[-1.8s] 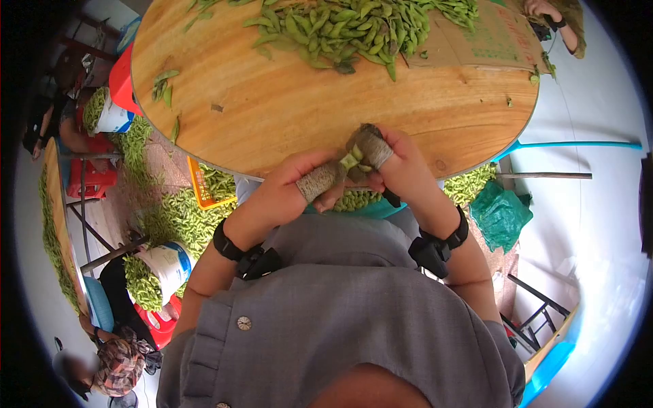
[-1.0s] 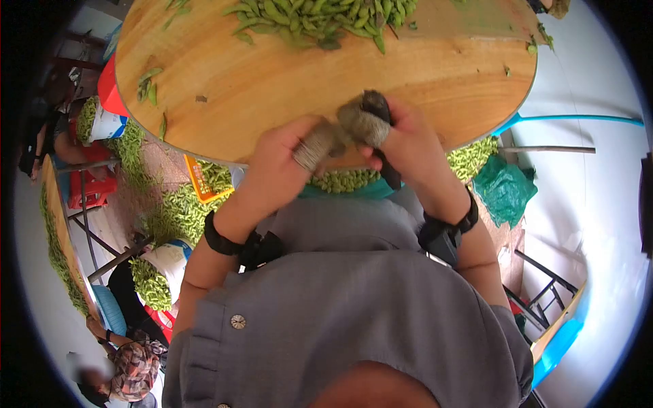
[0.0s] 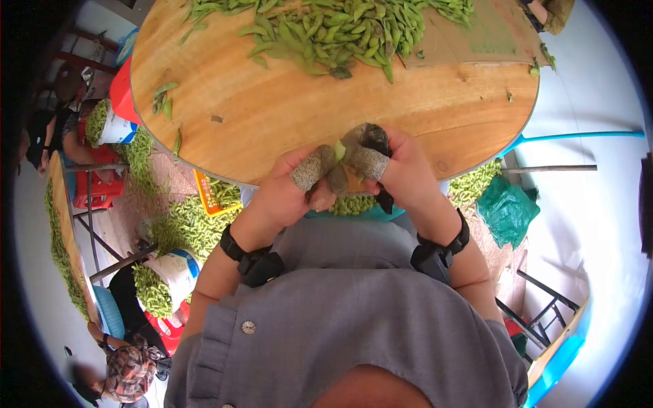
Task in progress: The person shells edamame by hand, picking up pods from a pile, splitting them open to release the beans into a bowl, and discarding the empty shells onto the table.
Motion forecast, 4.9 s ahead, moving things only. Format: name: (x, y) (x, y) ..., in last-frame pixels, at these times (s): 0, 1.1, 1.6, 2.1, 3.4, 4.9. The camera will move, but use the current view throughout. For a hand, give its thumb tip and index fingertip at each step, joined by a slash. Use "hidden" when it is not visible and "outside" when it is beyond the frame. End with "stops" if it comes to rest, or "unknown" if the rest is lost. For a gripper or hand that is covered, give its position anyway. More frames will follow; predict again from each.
small black knife: (379, 163) (358, 151) (340, 161) (351, 89) (363, 168) (368, 166)
green edamame pod: (340, 151) (333, 138) (285, 137) hidden hidden hidden
left hand: (321, 150)/(339, 166) (316, 132)/(333, 131) (269, 116)/(290, 120) (181, 190)/(172, 176) (288, 96)/(292, 78) (318, 157)/(330, 149)
right hand: (350, 152)/(344, 149) (343, 160)/(349, 138) (328, 172)/(328, 154) (347, 95)/(354, 80) (349, 176)/(362, 173) (367, 171)/(346, 150)

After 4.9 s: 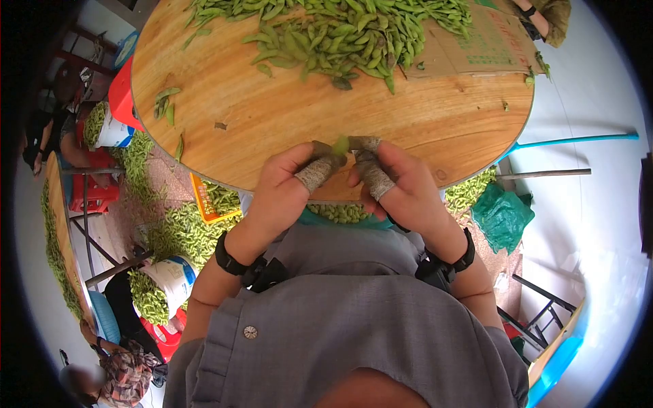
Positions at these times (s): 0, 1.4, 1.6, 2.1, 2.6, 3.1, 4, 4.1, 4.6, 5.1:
small black knife: (373, 175) (390, 195) (402, 209) (397, 215) (380, 188) (389, 196) (376, 180) (382, 200) (379, 68) (391, 97)
green edamame pod: (340, 147) (351, 149) (361, 144) (346, 155) (354, 204) (338, 188) (344, 181) (348, 192) (189, 196) hidden
left hand: (326, 166)/(336, 158) (330, 155)/(331, 152) (328, 154)/(328, 154) (333, 143)/(342, 147) (329, 219)/(336, 203) (331, 209)/(343, 210) (339, 194)/(342, 189) (351, 210)/(355, 204) (182, 205)/(188, 203) (259, 128)/(263, 109)
right hand: (373, 180)/(353, 160) (378, 176)/(350, 157) (384, 166)/(357, 147) (371, 179)/(354, 168) (370, 204)/(372, 187) (378, 213)/(376, 197) (355, 190)/(355, 175) (354, 200)/(352, 195) (363, 78)/(368, 63) (363, 110)/(362, 98)

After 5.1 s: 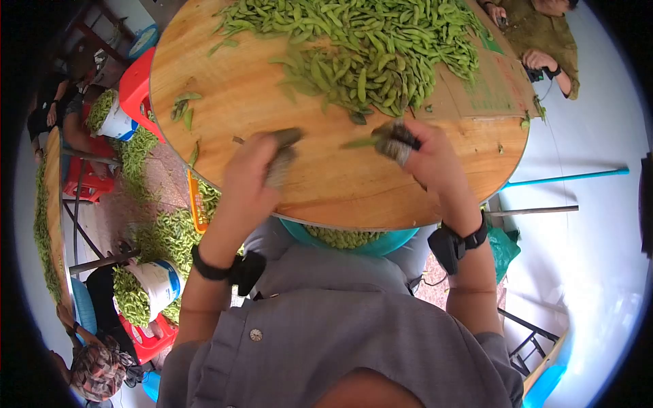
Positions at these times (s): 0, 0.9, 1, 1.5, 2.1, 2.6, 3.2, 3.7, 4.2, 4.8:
small black knife: (406, 139) (389, 194) (394, 210) (407, 244) (400, 205) (383, 219) (397, 219) (404, 215) (397, 197) (398, 207)
green edamame pod: (360, 143) (363, 172) (362, 171) (370, 197) (368, 191) (362, 213) (370, 222) (375, 202) (361, 214) (351, 232)
left hand: (291, 152)/(295, 134) (356, 191)/(357, 184) (356, 192)/(354, 183) (360, 206)/(362, 205) (358, 212)/(360, 201) (346, 226)/(349, 219) (366, 209)/(377, 223) (371, 208)/(369, 207) (357, 191)/(369, 195) (360, 201)/(372, 215)
right hand: (381, 148)/(380, 137) (385, 204)/(370, 181) (386, 206)/(370, 182) (389, 207)/(370, 194) (390, 206)/(386, 194) (380, 230)/(384, 218) (378, 201)/(374, 206) (390, 194)/(390, 193) (374, 196)/(375, 186) (378, 223)/(378, 207)

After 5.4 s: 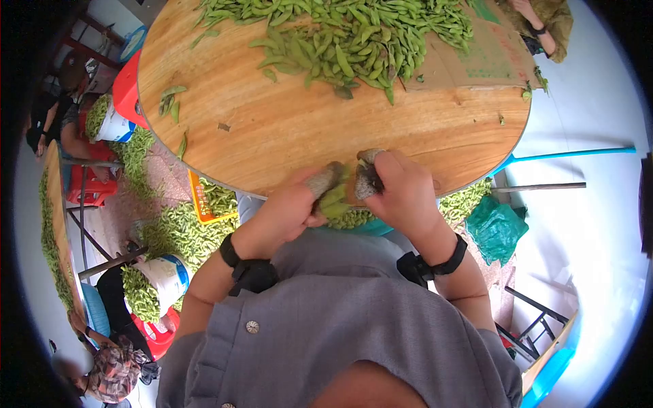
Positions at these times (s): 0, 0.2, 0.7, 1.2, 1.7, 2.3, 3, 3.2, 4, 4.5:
small black knife: (372, 176) (366, 211) (364, 77) (392, 179) (379, 179) (367, 171) (395, 220) (389, 227) (375, 205) (382, 197)
green edamame pod: (334, 200) (246, 195) hidden hidden hidden hidden hidden hidden hidden hidden
green edamame pod: hidden hidden hidden (343, 150) (338, 153) (341, 154) (354, 168) (353, 165) (357, 234) (347, 178)
left hand: (332, 166)/(343, 183) (231, 173)/(245, 172) (185, 186)/(176, 182) (331, 168)/(342, 172) (329, 174)/(337, 170) (331, 177)/(339, 169) (342, 184)/(344, 182) (338, 176)/(334, 164) (339, 232)/(341, 234) (339, 185)/(330, 183)
right hand: (364, 183)/(372, 168) (357, 211)/(356, 199) (354, 88)/(366, 75) (369, 168)/(364, 148) (371, 186)/(362, 170) (363, 185)/(349, 166) (375, 188)/(355, 170) (369, 188)/(350, 166) (363, 225)/(355, 218) (370, 201)/(378, 187)

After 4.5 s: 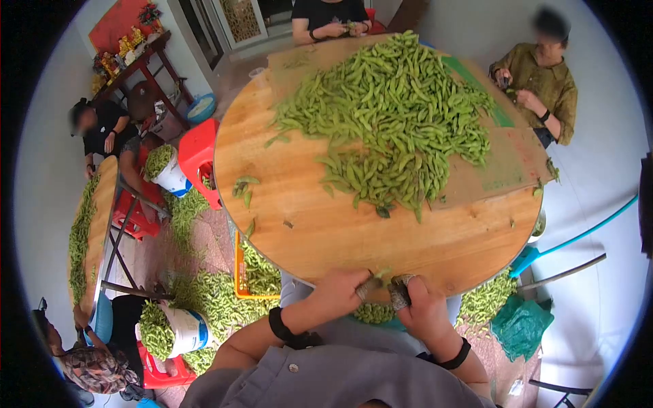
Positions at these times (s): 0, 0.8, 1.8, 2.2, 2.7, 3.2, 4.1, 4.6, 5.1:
small black knife: (402, 293) (386, 297) (390, 267) (397, 286) (407, 309) (404, 310) (404, 292) (397, 284) (392, 312)
green edamame pod: (379, 277) (258, 265) hidden hidden hidden hidden hidden hidden hidden
green edamame pod: hidden hidden (370, 254) (376, 265) (379, 274) (379, 267) (378, 293) (382, 289) (373, 273)
left hand: (372, 282)/(366, 280) (261, 269)/(260, 270) (363, 266)/(370, 267) (362, 276)/(367, 268) (369, 279)/(374, 289) (368, 280)/(369, 271) (370, 303)/(377, 298) (370, 303)/(374, 293) (361, 281)/(363, 280)
right hand: (393, 295)/(400, 285) (385, 298)/(380, 289) (387, 277)/(381, 261) (388, 279)/(375, 262) (389, 282)/(376, 276) (391, 282)/(381, 272) (387, 291)/(383, 292) (395, 293)/(388, 284) (384, 313)/(380, 307)

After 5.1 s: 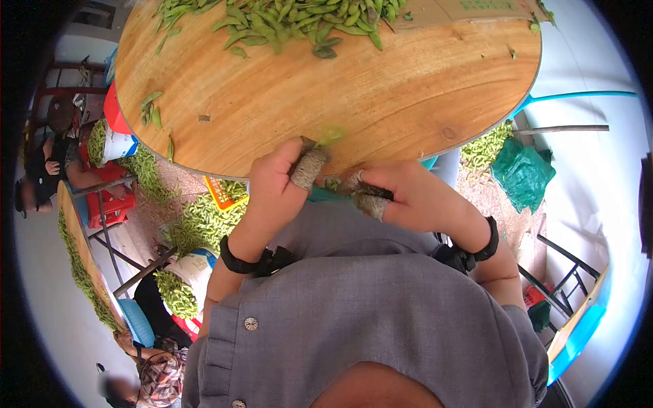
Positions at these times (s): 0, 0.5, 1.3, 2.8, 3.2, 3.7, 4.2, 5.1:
small black knife: (373, 191) (373, 161) (367, 157) (379, 149) (331, 66) (456, 143) (514, 171) (352, 112)
green edamame pod: (329, 138) (337, 133) (341, 144) (223, 167) hidden hidden hidden hidden
dark withered leaves and pod scraps: (325, 50) (325, 50) (325, 50) (325, 50) (320, 72) hidden hidden hidden
left hand: (313, 157)/(317, 153) (319, 169)/(316, 154) (335, 176)/(338, 166) (216, 183)/(218, 171) (181, 217)/(182, 205) (164, 160)/(159, 140) (265, 35)/(269, 18) (303, 136)/(316, 118)
right hand: (363, 196)/(355, 186) (343, 135)/(340, 142) (346, 152)/(336, 143) (373, 160)/(376, 144) (330, 69)/(336, 57) (457, 144)/(460, 133) (510, 170)/(515, 162) (339, 127)/(328, 114)

